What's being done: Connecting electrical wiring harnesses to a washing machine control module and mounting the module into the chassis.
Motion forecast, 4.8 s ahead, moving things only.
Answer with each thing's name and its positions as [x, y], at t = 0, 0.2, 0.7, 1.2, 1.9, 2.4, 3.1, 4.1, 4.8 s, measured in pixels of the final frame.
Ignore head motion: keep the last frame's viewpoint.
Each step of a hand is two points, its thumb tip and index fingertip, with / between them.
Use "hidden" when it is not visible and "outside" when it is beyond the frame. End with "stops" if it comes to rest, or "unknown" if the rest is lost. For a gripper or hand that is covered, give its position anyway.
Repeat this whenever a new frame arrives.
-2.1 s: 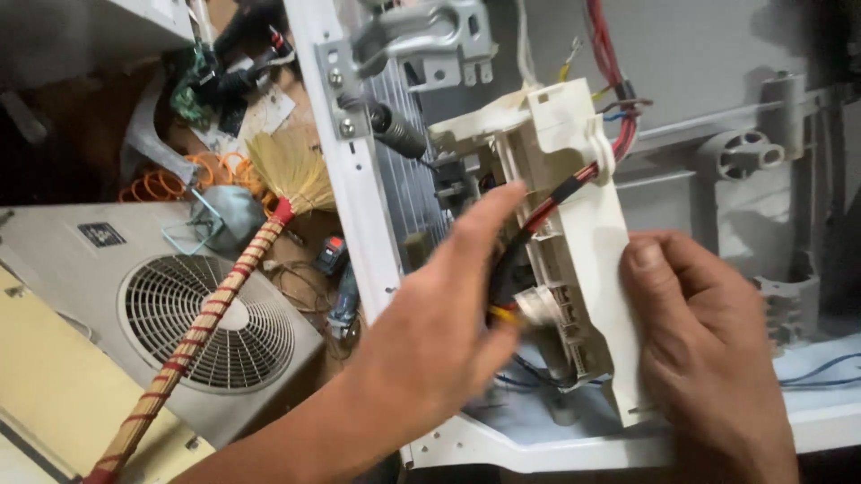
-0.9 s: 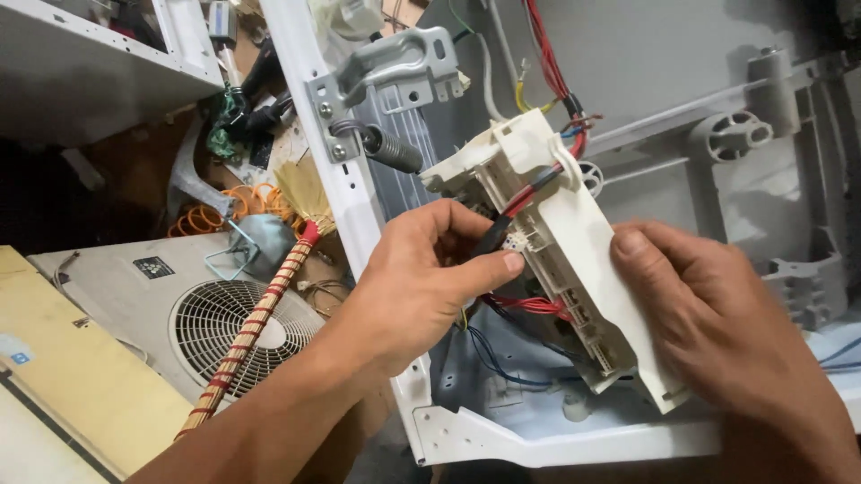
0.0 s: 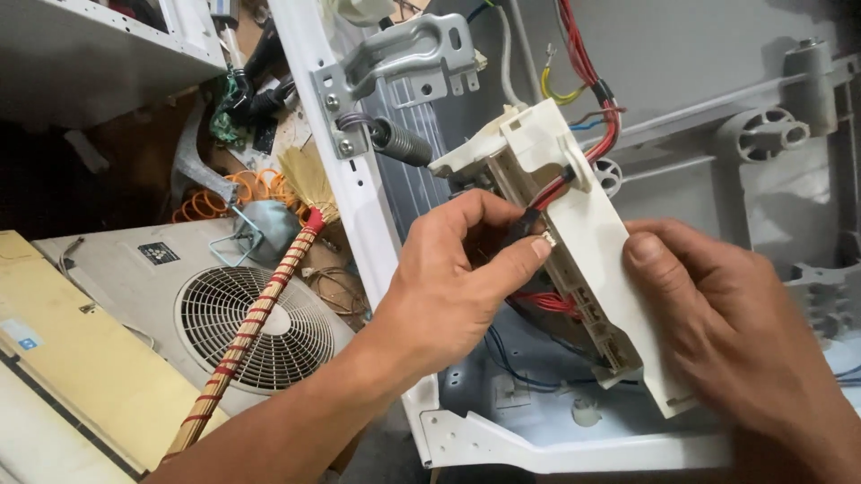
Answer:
cream plastic control module: [581, 246] [578, 245] [580, 246] [585, 242] [580, 247] [577, 230] [567, 213] [599, 242] [582, 209]
red wiring harness with white connector: [527, 219] [528, 219] [529, 219] [533, 211] [533, 218] [536, 212] [582, 294] [516, 259] [527, 274]
left hand: [545, 236]/[537, 231] [546, 241]/[537, 233] [546, 236]/[489, 196] [551, 237]/[517, 167] [561, 238]/[498, 178] [555, 237]/[490, 175] [467, 279]/[427, 166] [517, 208]/[531, 135] [508, 203]/[524, 133]
right hand: [635, 239]/[599, 267] [632, 241]/[596, 267] [641, 243]/[599, 255] [649, 244]/[601, 252] [640, 251]/[597, 244] [646, 241]/[604, 240] [588, 298]/[606, 260] [506, 305]/[552, 301] [519, 267]/[546, 274]

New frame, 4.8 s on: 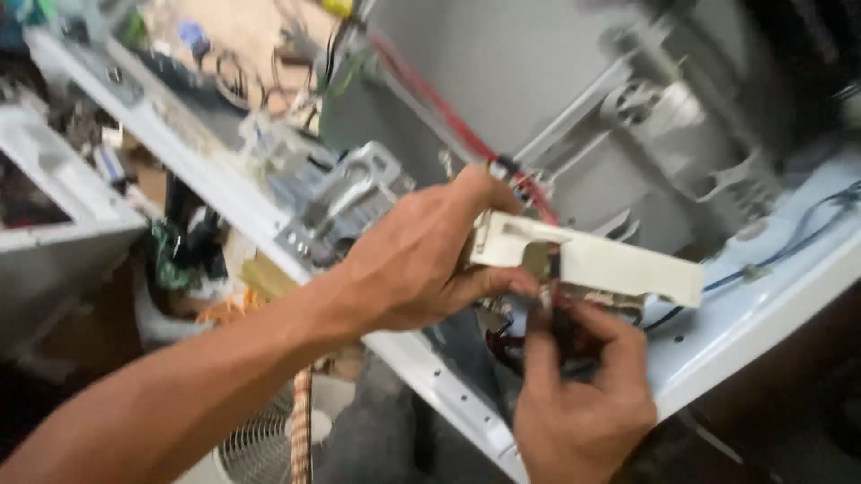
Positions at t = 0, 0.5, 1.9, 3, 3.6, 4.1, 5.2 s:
cream plastic control module: [581, 263] [562, 264] [536, 270] [546, 268] [539, 265] [562, 263] [589, 263]
red wiring harness with white connector: [556, 312] [578, 322] [574, 327] [565, 296] [558, 285] [571, 284] [570, 310]
left hand: [530, 289]/[502, 217] [534, 302]/[495, 220] [520, 326]/[502, 224] [552, 303]/[542, 225] [557, 299]/[538, 209] [569, 295]/[549, 205] [552, 299]/[536, 172]
right hand: [547, 309]/[570, 305] [559, 315]/[598, 321] [557, 311]/[582, 331] [538, 308]/[564, 310] [534, 305]/[564, 312] [550, 306]/[574, 306] [639, 340]/[662, 319]

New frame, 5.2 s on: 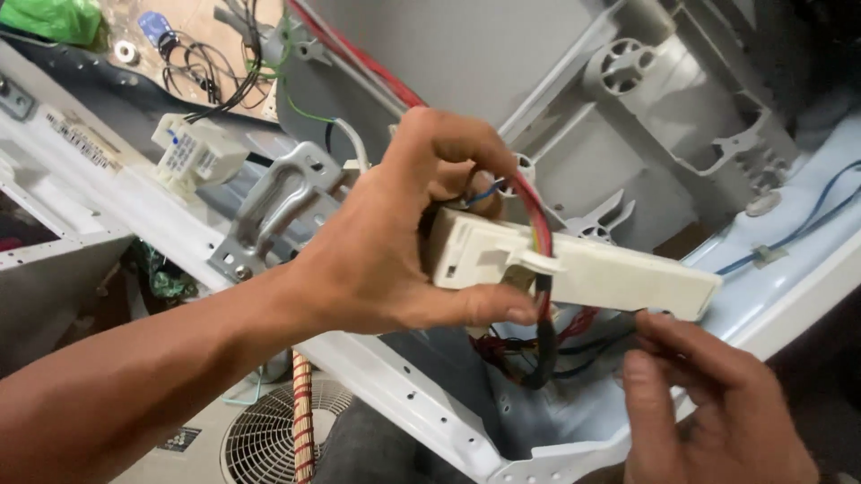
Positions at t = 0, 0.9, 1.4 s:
cream plastic control module: [565, 269] [548, 270] [535, 266]
left hand: [523, 314]/[493, 159] [534, 319]/[511, 183] [540, 320]/[522, 174]
right hand: [637, 342]/[662, 316] [590, 319]/[630, 250] [574, 313]/[616, 242]

